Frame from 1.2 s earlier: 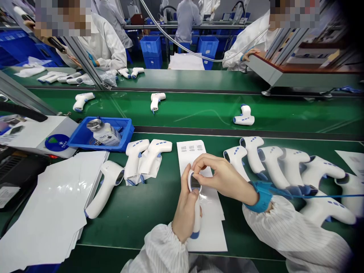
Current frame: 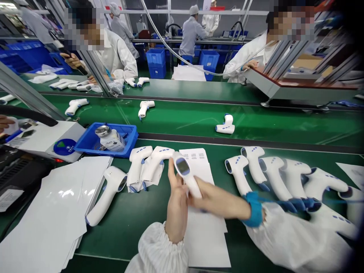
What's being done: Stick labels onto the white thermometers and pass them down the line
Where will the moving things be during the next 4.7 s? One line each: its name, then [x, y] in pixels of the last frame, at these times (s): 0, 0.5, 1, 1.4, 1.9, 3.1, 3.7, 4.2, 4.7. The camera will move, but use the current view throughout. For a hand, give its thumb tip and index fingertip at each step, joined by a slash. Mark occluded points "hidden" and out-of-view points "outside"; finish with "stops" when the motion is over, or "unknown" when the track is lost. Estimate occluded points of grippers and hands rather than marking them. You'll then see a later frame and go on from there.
white infrared thermometer: [188, 178] [173, 106] stops
white infrared thermometer: [226, 127] [219, 126] [221, 133] [180, 204] [195, 208] [200, 207] [198, 206] stops
glossy white label backing sheet: [205, 224] [194, 208] [37, 231] [50, 215] stops
left hand: [184, 180]/[171, 162] [182, 202]/[178, 208] [16, 212]/[9, 218] [187, 198]/[156, 169] [200, 193]/[184, 174] [205, 196]/[190, 173] [203, 198]/[189, 173] [202, 196]/[188, 173] [197, 194]/[187, 174]
right hand: [188, 190]/[186, 181] [223, 122]/[216, 122] [221, 141]/[224, 142] [184, 217]/[178, 196] [217, 225]/[210, 221] [209, 204]/[210, 208] [199, 183]/[200, 187] stops

